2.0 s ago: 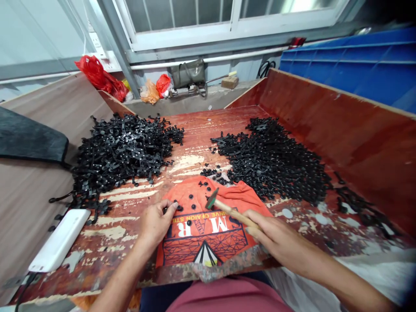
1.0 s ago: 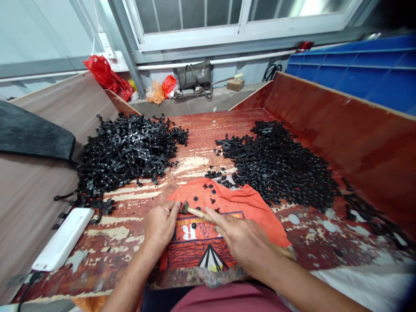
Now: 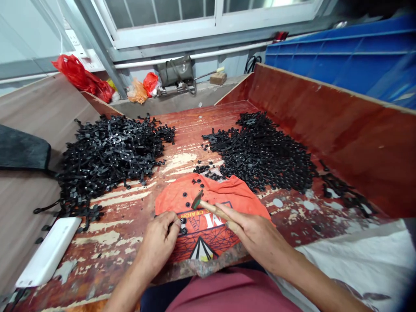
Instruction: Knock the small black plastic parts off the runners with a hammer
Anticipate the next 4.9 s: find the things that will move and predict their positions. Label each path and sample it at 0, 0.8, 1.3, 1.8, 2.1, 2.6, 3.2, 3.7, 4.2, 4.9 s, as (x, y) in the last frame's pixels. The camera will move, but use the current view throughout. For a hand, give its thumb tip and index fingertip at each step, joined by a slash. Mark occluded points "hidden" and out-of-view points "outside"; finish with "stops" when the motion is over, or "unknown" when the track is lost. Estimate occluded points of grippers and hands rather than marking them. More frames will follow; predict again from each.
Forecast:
wooden-handled hammer with green head: (226, 217) (227, 220) (228, 221) (231, 222) (232, 227) (226, 223) (225, 215) (230, 213) (235, 213) (233, 234)
black plastic runner strip: (180, 224) (180, 222) (182, 222) (181, 222) (181, 222) (180, 222) (180, 221) (176, 193) (168, 190) (170, 190)
left hand: (178, 219)/(175, 233) (179, 217)/(175, 231) (180, 219)/(177, 233) (180, 218)/(178, 231) (179, 218)/(179, 232) (177, 219)/(177, 228) (177, 220)/(181, 207) (172, 188)/(169, 172) (160, 209)/(176, 204) (172, 190)/(172, 195)
right hand: (229, 221)/(213, 201) (231, 225)/(213, 205) (232, 225)/(215, 205) (233, 227)/(216, 206) (233, 229)/(216, 208) (226, 227)/(210, 206) (226, 221)/(211, 201) (228, 218)/(216, 195) (233, 217)/(219, 196) (232, 236)/(215, 216)

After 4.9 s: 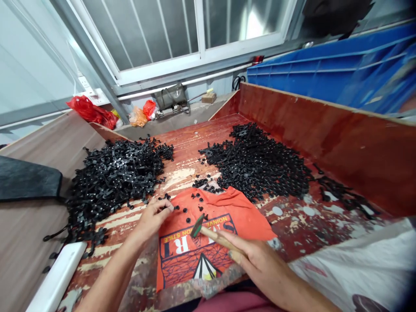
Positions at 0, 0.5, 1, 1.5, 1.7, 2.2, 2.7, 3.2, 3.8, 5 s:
wooden-handled hammer with green head: (231, 247) (233, 251) (231, 251) (218, 209) (217, 214) (215, 218) (222, 211) (223, 215) (213, 208) (251, 210)
black plastic runner strip: (171, 206) (180, 208) (180, 209) (181, 209) (180, 209) (178, 208) (178, 208) (178, 209) (179, 210) hidden
left hand: (173, 206)/(173, 212) (179, 205)/(178, 210) (180, 206)/(180, 210) (178, 205)/(180, 210) (177, 205)/(180, 210) (177, 206)/(180, 211) (178, 204)/(178, 213) (177, 206)/(178, 211) (176, 206)/(178, 211) (128, 149)/(120, 139)
right hand: (232, 249)/(213, 229) (232, 254)/(211, 234) (232, 254)/(210, 236) (219, 213)/(206, 193) (216, 217)/(204, 198) (212, 217)/(199, 199) (224, 212)/(207, 193) (223, 216)/(207, 200) (214, 211)/(201, 192) (251, 210)/(236, 198)

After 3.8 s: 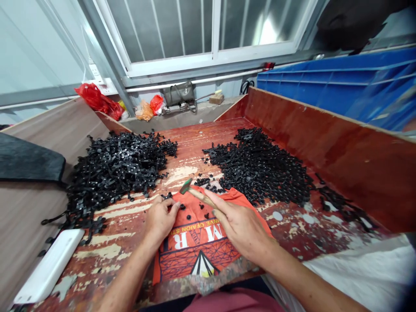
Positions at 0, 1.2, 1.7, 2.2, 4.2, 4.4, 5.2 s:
wooden-handled hammer with green head: (216, 206) (259, 211) stops
left hand: (177, 202)/(177, 207) (135, 140)/(127, 130) (192, 189)/(194, 190) (190, 167)/(190, 165) (82, 140)/(60, 135) unknown
right hand: (217, 210)/(205, 190) (252, 212)/(238, 199) (227, 211)/(221, 212) (200, 216)/(193, 210) (196, 220)/(191, 211) (201, 218)/(192, 211) (201, 181)/(199, 174)

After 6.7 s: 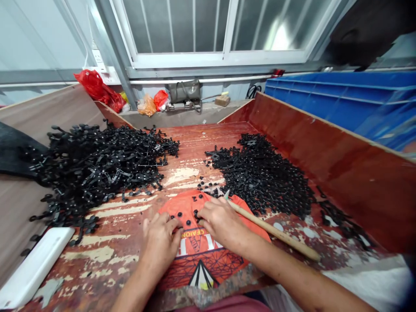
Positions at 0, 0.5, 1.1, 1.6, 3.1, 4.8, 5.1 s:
handful of small black plastic caps: hidden hidden hidden hidden hidden (265, 177) (223, 212)
left hand: (179, 226)/(181, 228) (190, 228)/(191, 230) (187, 204)/(188, 206) (194, 195)/(195, 198) (192, 207)/(192, 212) (170, 246)/(167, 242) (180, 293)/(191, 275)
right hand: (202, 219)/(202, 222) (211, 221)/(210, 225) (210, 205)/(210, 211) (206, 196)/(205, 198) (216, 219)/(216, 222) (252, 173)/(251, 169) (220, 215)/(218, 212)

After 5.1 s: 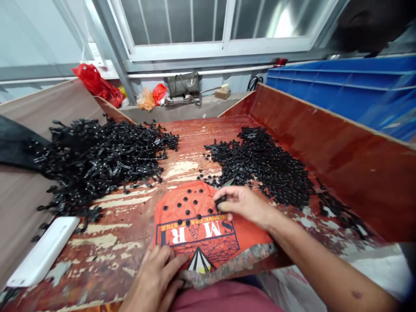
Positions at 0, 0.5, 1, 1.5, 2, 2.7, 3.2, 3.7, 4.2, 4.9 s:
handful of small black plastic caps: (220, 202) (177, 230) (173, 229) (176, 228) (178, 224) (177, 222) (177, 223) (190, 224) stops
left hand: (179, 276)/(189, 260) (163, 244)/(164, 234) (164, 233)/(166, 242) (168, 231)/(170, 230) (160, 213)/(161, 216) (170, 224)/(173, 230) (170, 227)/(174, 233) (159, 219)/(159, 224) (162, 218)/(171, 219) (174, 220)/(173, 224)
right hand: (217, 205)/(215, 202) (191, 228)/(181, 231) (177, 237)/(179, 239) (182, 235)/(182, 239) (177, 202)/(174, 206) (178, 234)/(180, 237) (178, 236)/(180, 239) (173, 229)/(173, 233) (190, 203)/(190, 206) (227, 215)/(226, 220)

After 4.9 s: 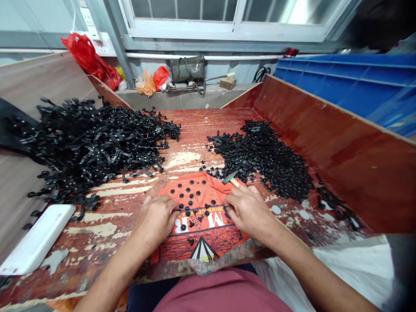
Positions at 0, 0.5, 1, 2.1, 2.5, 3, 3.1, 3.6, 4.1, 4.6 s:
small bunch of black plastic runner strips: hidden hidden hidden (218, 138) (218, 138) (223, 137) (225, 140) (228, 192) (220, 206) (193, 211)
left hand: (177, 211)/(175, 214) (183, 215)/(179, 217) (192, 221)/(192, 228) (186, 209)/(184, 209) (186, 214)/(185, 214) unknown
right hand: (231, 206)/(230, 211) (199, 208)/(196, 212) (205, 190)/(207, 196) (213, 218)/(212, 220) (195, 207)/(195, 207) (222, 148)/(223, 141) (225, 146)/(225, 139) (237, 202)/(226, 201) (217, 204)/(220, 200) (207, 208)/(203, 209)

